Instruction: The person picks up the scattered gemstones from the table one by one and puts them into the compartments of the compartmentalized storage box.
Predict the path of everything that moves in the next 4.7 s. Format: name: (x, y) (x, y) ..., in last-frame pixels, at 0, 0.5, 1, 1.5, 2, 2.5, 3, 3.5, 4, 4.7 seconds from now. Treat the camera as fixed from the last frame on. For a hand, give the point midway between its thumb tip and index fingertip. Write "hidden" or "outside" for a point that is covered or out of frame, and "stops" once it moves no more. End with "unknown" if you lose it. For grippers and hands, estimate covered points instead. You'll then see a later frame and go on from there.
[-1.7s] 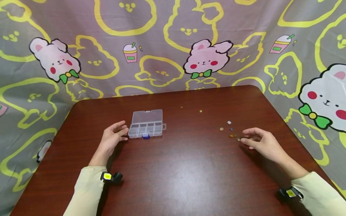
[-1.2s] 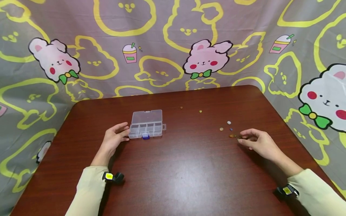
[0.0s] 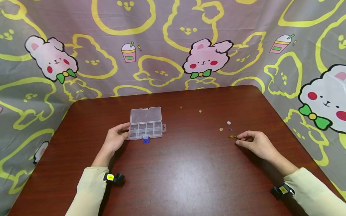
right hand: (238, 141) (238, 141) (238, 142) (239, 141) (238, 140) (233, 139) (222, 136) (208, 134) (196, 131) (182, 129)

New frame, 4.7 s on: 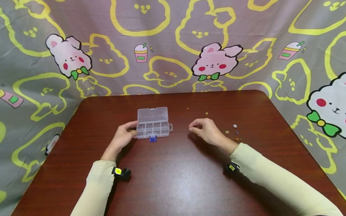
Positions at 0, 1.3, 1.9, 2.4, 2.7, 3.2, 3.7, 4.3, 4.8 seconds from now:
right hand: (189, 129) (164, 127) (152, 125) (144, 125) (139, 125) (137, 126) (137, 126) (140, 126) (152, 126)

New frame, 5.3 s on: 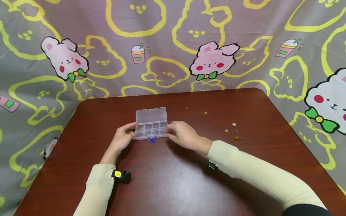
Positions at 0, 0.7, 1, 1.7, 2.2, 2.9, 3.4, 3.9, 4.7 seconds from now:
amber oval gemstone: (236, 137) (236, 137) (236, 137) (236, 137) (236, 137) (237, 136) (236, 137) (235, 137) (221, 138)
right hand: (166, 135) (205, 142) (218, 145) (238, 140) (238, 138) (237, 138) (237, 138) (235, 139) (222, 138)

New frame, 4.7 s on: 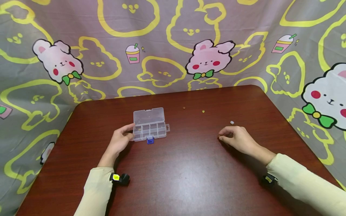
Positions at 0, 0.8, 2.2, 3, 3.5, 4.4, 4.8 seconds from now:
amber oval gemstone: (219, 137) (200, 136) (173, 128) (162, 125) (155, 125) (155, 122) (153, 124)
right hand: (219, 137) (200, 137) (173, 129) (162, 125) (155, 126) (154, 122) (152, 124)

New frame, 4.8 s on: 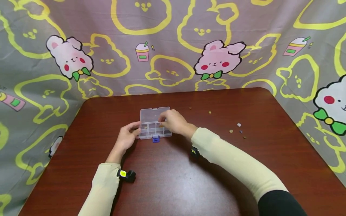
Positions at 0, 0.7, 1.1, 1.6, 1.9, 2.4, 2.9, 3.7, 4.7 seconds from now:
amber oval gemstone: (160, 122) hidden hidden hidden hidden hidden hidden (153, 121) (150, 124)
right hand: (159, 123) (157, 124) (157, 125) (158, 123) (158, 123) (159, 124) (157, 127) (152, 121) (148, 125)

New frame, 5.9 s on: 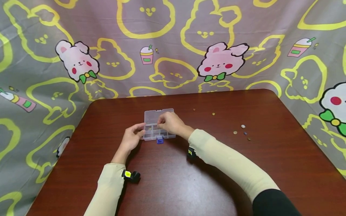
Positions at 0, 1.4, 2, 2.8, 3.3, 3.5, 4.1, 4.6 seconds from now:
tiny dark olive gemstone: (249, 139) (249, 139) (249, 139) (249, 139) (249, 139) (249, 138) (247, 138) (239, 136)
right hand: (157, 126) (220, 140) (248, 141) (253, 139) (250, 138) (251, 139) (249, 139) (240, 138)

